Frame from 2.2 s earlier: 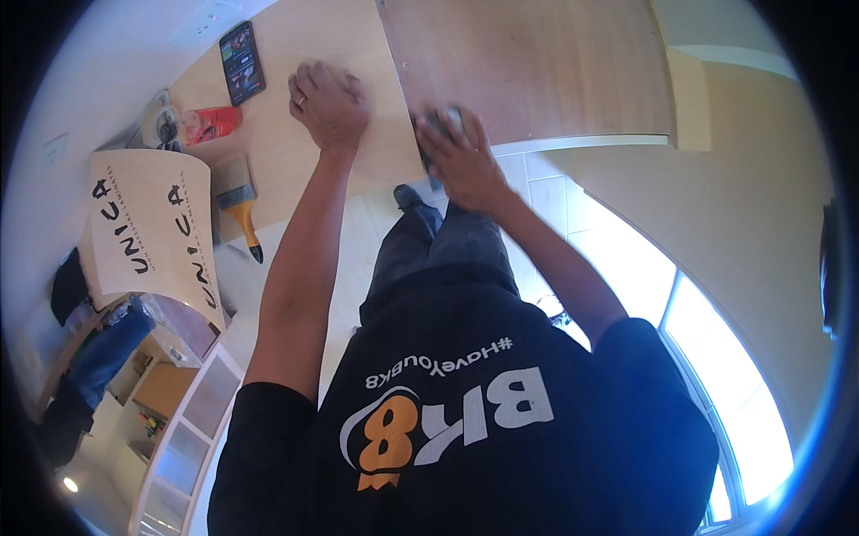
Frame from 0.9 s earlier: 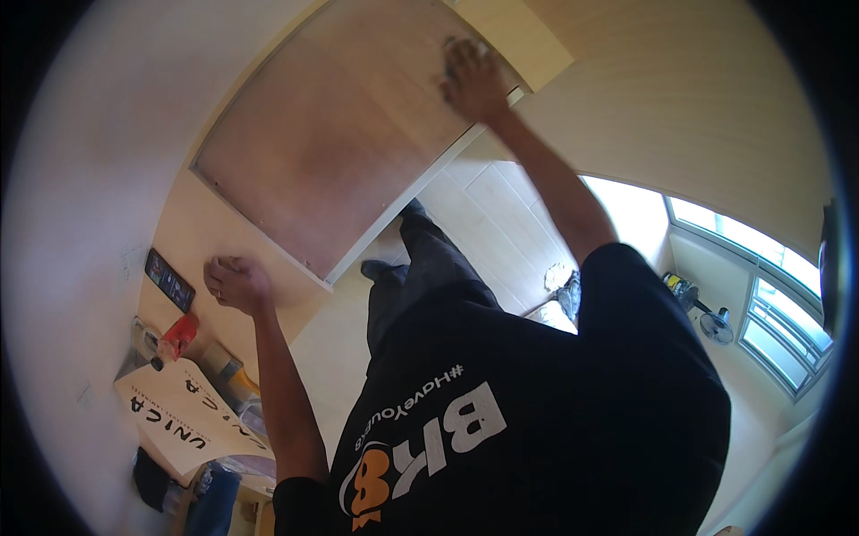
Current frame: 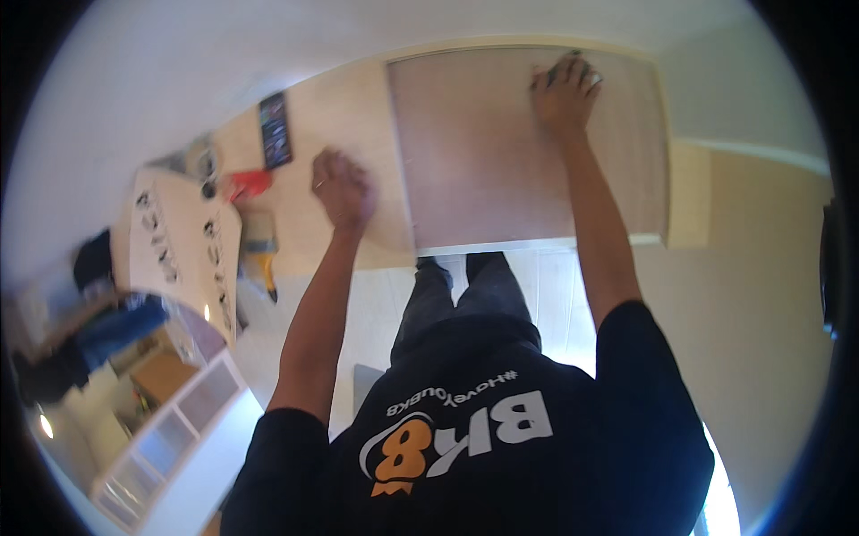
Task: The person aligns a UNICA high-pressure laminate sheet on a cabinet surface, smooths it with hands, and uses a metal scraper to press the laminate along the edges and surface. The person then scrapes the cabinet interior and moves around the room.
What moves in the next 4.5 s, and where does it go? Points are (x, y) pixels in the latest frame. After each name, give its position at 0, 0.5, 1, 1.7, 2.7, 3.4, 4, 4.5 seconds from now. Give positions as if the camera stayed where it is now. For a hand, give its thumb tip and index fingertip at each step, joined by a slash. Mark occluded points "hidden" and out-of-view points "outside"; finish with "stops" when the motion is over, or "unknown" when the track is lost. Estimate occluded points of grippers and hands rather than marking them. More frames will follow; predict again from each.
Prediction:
metal scraper with white grip: (566, 75) (608, 90) (551, 87) (583, 90) (609, 90) (547, 70) (511, 74) (632, 186)
right hand: (525, 75)/(557, 57) (582, 86)/(606, 66) (530, 95)/(540, 62) (560, 96)/(578, 68) (599, 84)/(627, 79) (527, 70)/(563, 56) (491, 80)/(528, 63) (610, 184)/(645, 172)

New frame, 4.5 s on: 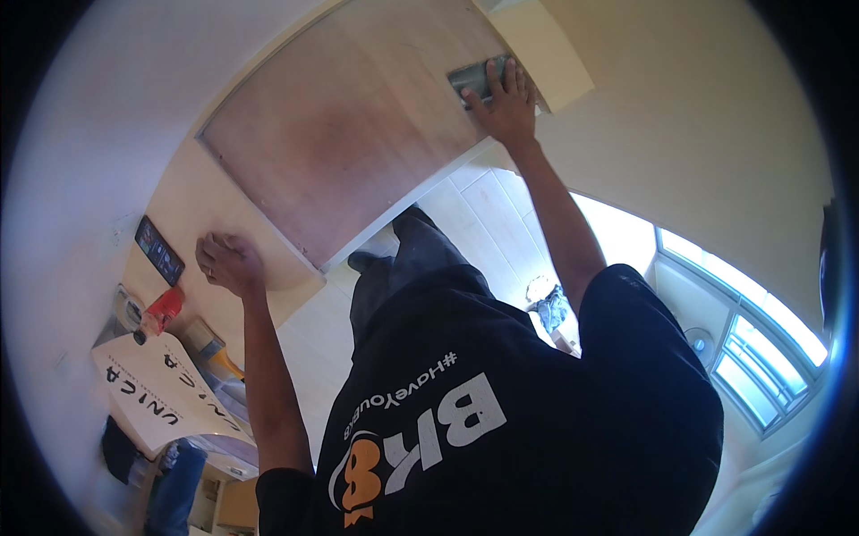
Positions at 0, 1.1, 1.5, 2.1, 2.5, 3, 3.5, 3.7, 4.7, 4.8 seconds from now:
metal scraper with white grip: (483, 80) (370, 175) (443, 69) (278, 124) (301, 213) (314, 115) (523, 193) (528, 243) (545, 205) (575, 164)
left hand: (229, 237)/(208, 235) (223, 234)/(203, 234) (224, 234)/(207, 236) (233, 233)/(212, 231) (235, 233)/(214, 231) (231, 238)/(212, 236) (245, 198)/(224, 182) (314, 98)/(307, 68) (392, 203)/(380, 170) (419, 245)/(422, 209)
right hand: (460, 93)/(489, 61) (369, 193)/(371, 150) (417, 92)/(432, 56) (286, 142)/(277, 102) (323, 241)/(289, 227) (324, 155)/(306, 119) (511, 202)/(509, 181) (551, 239)/(542, 239) (564, 207)/(559, 202) (591, 158)/(586, 144)

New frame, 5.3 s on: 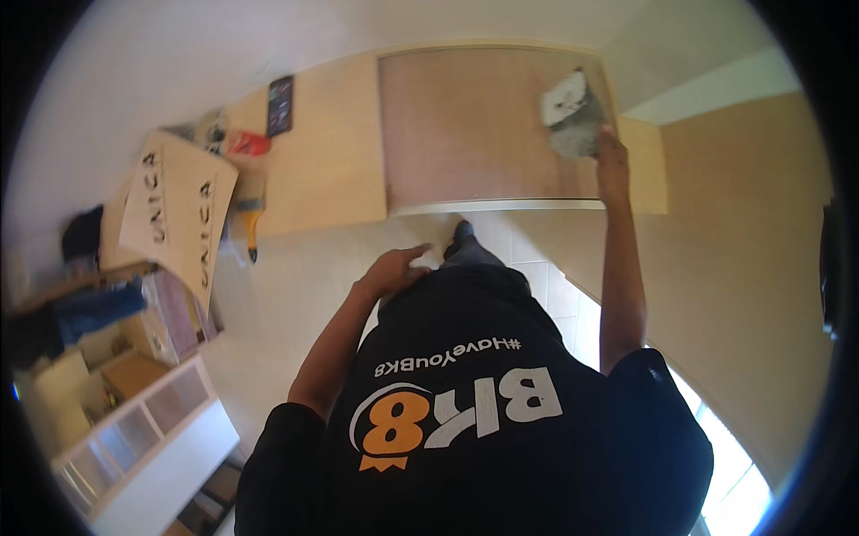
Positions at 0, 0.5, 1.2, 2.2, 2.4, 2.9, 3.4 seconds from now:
metal scraper with white grip: (573, 115) (301, 119) stops
left hand: (419, 265)/(415, 240) (358, 345)/(354, 343) (328, 338)/(330, 333) (424, 375)/(418, 373) (453, 409)/(447, 408) (440, 363)/(442, 362) (345, 388)/(337, 364)
right hand: (602, 123)/(583, 130) (334, 144)/(357, 116) (497, 164)/(522, 141) (402, 159)/(396, 139) (412, 89)/(412, 62) (418, 330)/(397, 325) (413, 300)/(382, 293)

